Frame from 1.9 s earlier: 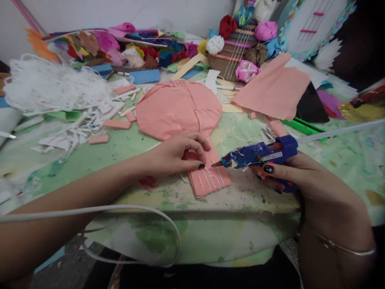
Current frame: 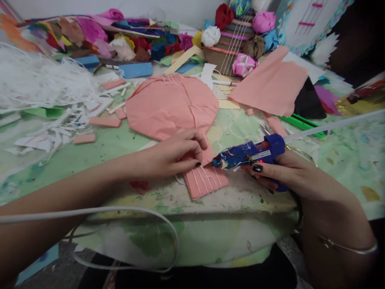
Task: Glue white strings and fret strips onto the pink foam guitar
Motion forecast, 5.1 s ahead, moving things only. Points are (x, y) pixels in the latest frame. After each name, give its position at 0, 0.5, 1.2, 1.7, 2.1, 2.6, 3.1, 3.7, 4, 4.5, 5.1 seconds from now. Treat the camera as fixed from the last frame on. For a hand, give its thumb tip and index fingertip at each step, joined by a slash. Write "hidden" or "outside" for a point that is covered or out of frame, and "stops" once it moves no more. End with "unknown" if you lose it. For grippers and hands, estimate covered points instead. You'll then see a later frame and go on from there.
blue hot glue gun: (253, 153) (257, 156) (261, 155) (262, 155) (262, 154) (280, 144) (272, 151) (263, 151) stops
left hand: (197, 163)/(198, 167) (199, 162)/(198, 167) (199, 161)/(201, 165) (197, 161)/(201, 157) (192, 159)/(200, 157) (204, 157)/(209, 160) (210, 158)/(214, 163) (208, 155)/(212, 162) stops
right hand: (251, 167)/(264, 182) (255, 172)/(266, 186) (258, 169)/(271, 185) (258, 169)/(268, 184) (260, 168)/(261, 177) (279, 159)/(270, 163) (270, 164)/(273, 177) (263, 165)/(274, 181) (261, 164)/(272, 180) (260, 163)/(267, 178) (263, 165)/(274, 182)

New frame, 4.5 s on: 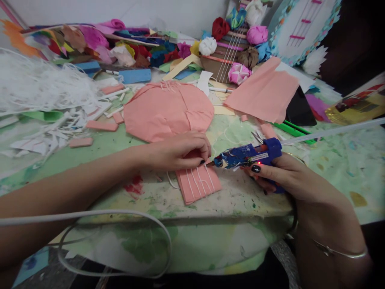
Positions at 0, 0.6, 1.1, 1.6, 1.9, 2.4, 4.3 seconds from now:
blue hot glue gun: (251, 154) (253, 156) (257, 156) (257, 156) (259, 155) (262, 154) outside
white string: (171, 183) (171, 183) (171, 183) (171, 183) (171, 183) (170, 183) (167, 176)
left hand: (202, 160)/(205, 165) (201, 160)/(206, 165) (198, 159)/(205, 165) (197, 160)/(205, 164) (198, 159)/(205, 162) (204, 157)/(208, 157) (197, 143)/(208, 143)
right hand: (251, 168)/(258, 183) (253, 170)/(265, 186) (256, 170)/(264, 183) (255, 171)/(264, 186) (259, 170)/(263, 184) (259, 169)/(264, 181) (370, 171)/(377, 182)

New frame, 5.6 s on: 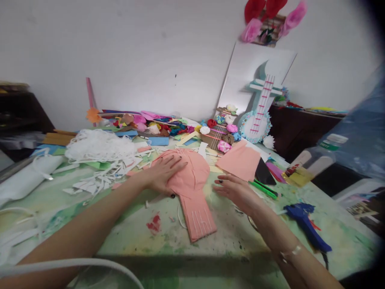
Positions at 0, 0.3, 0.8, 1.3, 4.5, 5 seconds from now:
pink foam guitar: (189, 181) (186, 180) (182, 153) (177, 129) (214, 224) (211, 219)
white string: (179, 217) (179, 217) (179, 217) (179, 217) hidden (209, 285)
left hand: (175, 193)/(186, 164) (170, 194)/(185, 163) (165, 156)/(170, 148) (162, 142)/(160, 143) (199, 193)/(195, 188) (192, 190)/(189, 182)
right hand: (222, 182)/(221, 179) (207, 168)/(210, 163) (204, 148)/(204, 142) (194, 156)/(192, 153) unknown

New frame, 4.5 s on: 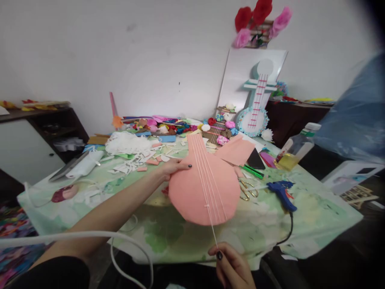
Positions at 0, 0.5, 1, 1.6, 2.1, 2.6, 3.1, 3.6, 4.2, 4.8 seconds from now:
blue hot glue gun: (282, 191) (282, 191) (282, 191) (282, 191) (282, 191) (282, 191) (282, 189) (262, 205) (223, 235) (219, 234)
white string: hidden (203, 227) (203, 227) (206, 225) (206, 224) (207, 223) (197, 208) (196, 208) (197, 212) (196, 212)
left hand: (194, 167)/(193, 166) (191, 167)/(189, 163) (204, 198)/(204, 199) (165, 166)/(168, 166) (201, 224)/(200, 240) (212, 223)/(212, 223) (204, 213)/(204, 213) (201, 217)/(201, 217) (198, 223)/(203, 221) (197, 224)/(201, 222)

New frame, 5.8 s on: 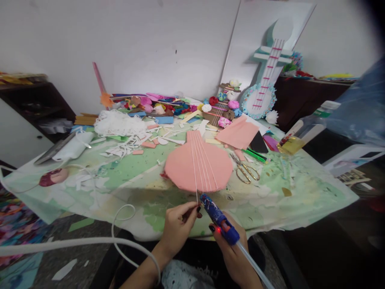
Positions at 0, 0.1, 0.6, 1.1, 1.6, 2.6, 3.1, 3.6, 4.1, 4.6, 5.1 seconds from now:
blue hot glue gun: (218, 218) (219, 219) (219, 221) (225, 223) (235, 224) (242, 225) stops
white string: (197, 196) (197, 196) (197, 197) (198, 197) (200, 198) (201, 199) (203, 200) (205, 200) (203, 202) stops
left hand: (197, 208)/(202, 207) (198, 208)/(202, 207) (198, 211)/(201, 216) (199, 214)/(204, 212) (200, 215)/(206, 212) (206, 217)/(204, 220) (207, 216)/(208, 217) (209, 215)/(212, 215) (204, 218)/(206, 222) (200, 217)/(203, 221) (201, 215)/(203, 217)
right hand: (213, 225)/(212, 229) (213, 226)/(212, 229) (213, 227)/(216, 235) (218, 230)/(217, 233) (226, 230)/(227, 234) (230, 233)/(228, 232) stops

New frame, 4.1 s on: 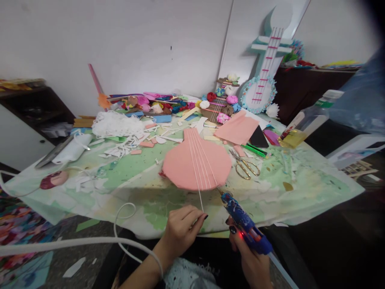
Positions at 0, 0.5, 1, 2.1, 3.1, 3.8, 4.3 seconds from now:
blue hot glue gun: (244, 222) (243, 222) (242, 222) (224, 223) stops
white string: (201, 199) (198, 199) (199, 198) (198, 197) (194, 196) stops
left hand: (202, 215)/(204, 219) (198, 215)/(201, 219) (200, 212)/(202, 214) (198, 209)/(199, 210) (190, 208)/(191, 211) stops
right hand: (232, 229)/(231, 228) (232, 228)/(230, 226) (230, 229)/(229, 227) (216, 225)/(217, 232) (212, 222)/(214, 231) (212, 224)/(211, 228) (212, 224)/(215, 233)

